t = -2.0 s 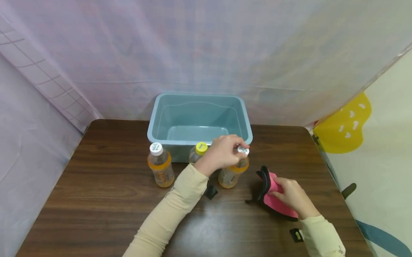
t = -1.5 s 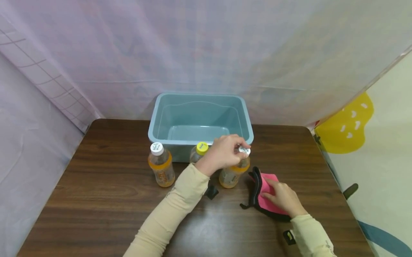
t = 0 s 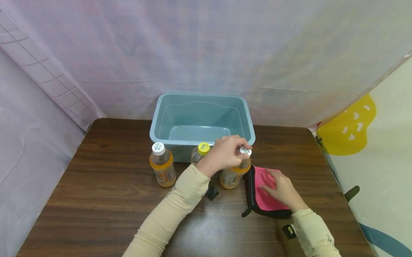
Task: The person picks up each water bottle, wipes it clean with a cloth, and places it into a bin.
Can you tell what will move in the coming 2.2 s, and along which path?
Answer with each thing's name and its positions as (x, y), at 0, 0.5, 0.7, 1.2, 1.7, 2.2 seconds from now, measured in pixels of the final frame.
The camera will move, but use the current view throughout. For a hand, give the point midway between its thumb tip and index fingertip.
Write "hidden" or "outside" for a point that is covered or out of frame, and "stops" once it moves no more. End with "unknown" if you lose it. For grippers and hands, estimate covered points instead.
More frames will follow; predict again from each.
white-capped bottle with orange label: (235, 171) (235, 171) (235, 171) (235, 171) (237, 171) (242, 160)
left hand: (255, 152) (254, 152) (254, 152) (254, 153) (254, 152) (256, 134)
right hand: (266, 176) (267, 156) (263, 150) (254, 145) stops

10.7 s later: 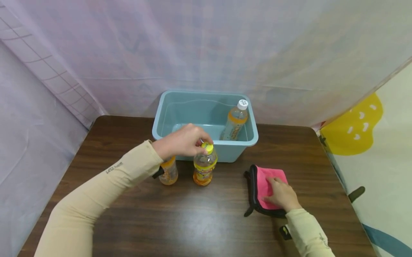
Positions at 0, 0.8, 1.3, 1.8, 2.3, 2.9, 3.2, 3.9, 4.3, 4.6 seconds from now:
pink cloth with black trim: (270, 191) (268, 191) (262, 187) (243, 174) (221, 167) (214, 167) (215, 170) (212, 185) (214, 179) (217, 169)
right hand: (269, 187) (270, 190) (268, 183) (249, 171) (229, 165) (221, 161) (221, 165) (219, 177) (221, 173) (223, 165)

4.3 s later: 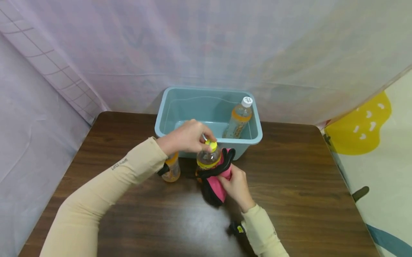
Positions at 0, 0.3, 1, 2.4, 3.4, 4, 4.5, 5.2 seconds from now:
pink cloth with black trim: (217, 178) (220, 168) (219, 172) (219, 163) (214, 184) (217, 184) (227, 174) (219, 165)
right hand: (224, 172) (227, 163) (226, 167) (224, 155) (221, 174) (224, 175) (234, 171) (226, 158)

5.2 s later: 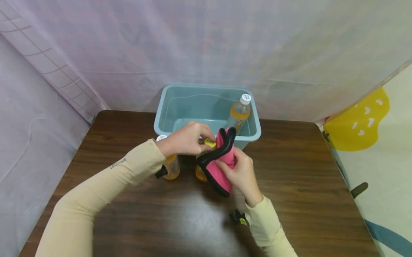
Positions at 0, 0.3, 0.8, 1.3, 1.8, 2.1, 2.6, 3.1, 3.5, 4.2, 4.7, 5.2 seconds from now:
pink cloth with black trim: (218, 162) (218, 164) (216, 175) (213, 183) (218, 171) (219, 162) (217, 172) (213, 182) (218, 170) (219, 165) (214, 181) (214, 182)
right hand: (224, 155) (224, 157) (224, 168) (220, 173) (224, 163) (225, 153) (224, 167) (220, 172) (224, 164) (225, 160) (221, 172) (221, 172)

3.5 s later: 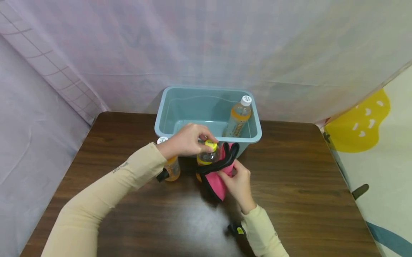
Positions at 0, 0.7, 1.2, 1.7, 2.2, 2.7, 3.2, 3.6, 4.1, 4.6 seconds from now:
pink cloth with black trim: (218, 171) (219, 166) (215, 183) (215, 184) (220, 177) (218, 164) (218, 165) (217, 172) (213, 184) (218, 169)
right hand: (225, 166) (226, 162) (221, 174) (221, 173) (227, 171) (224, 156) (224, 160) (224, 168) (220, 174) (225, 165)

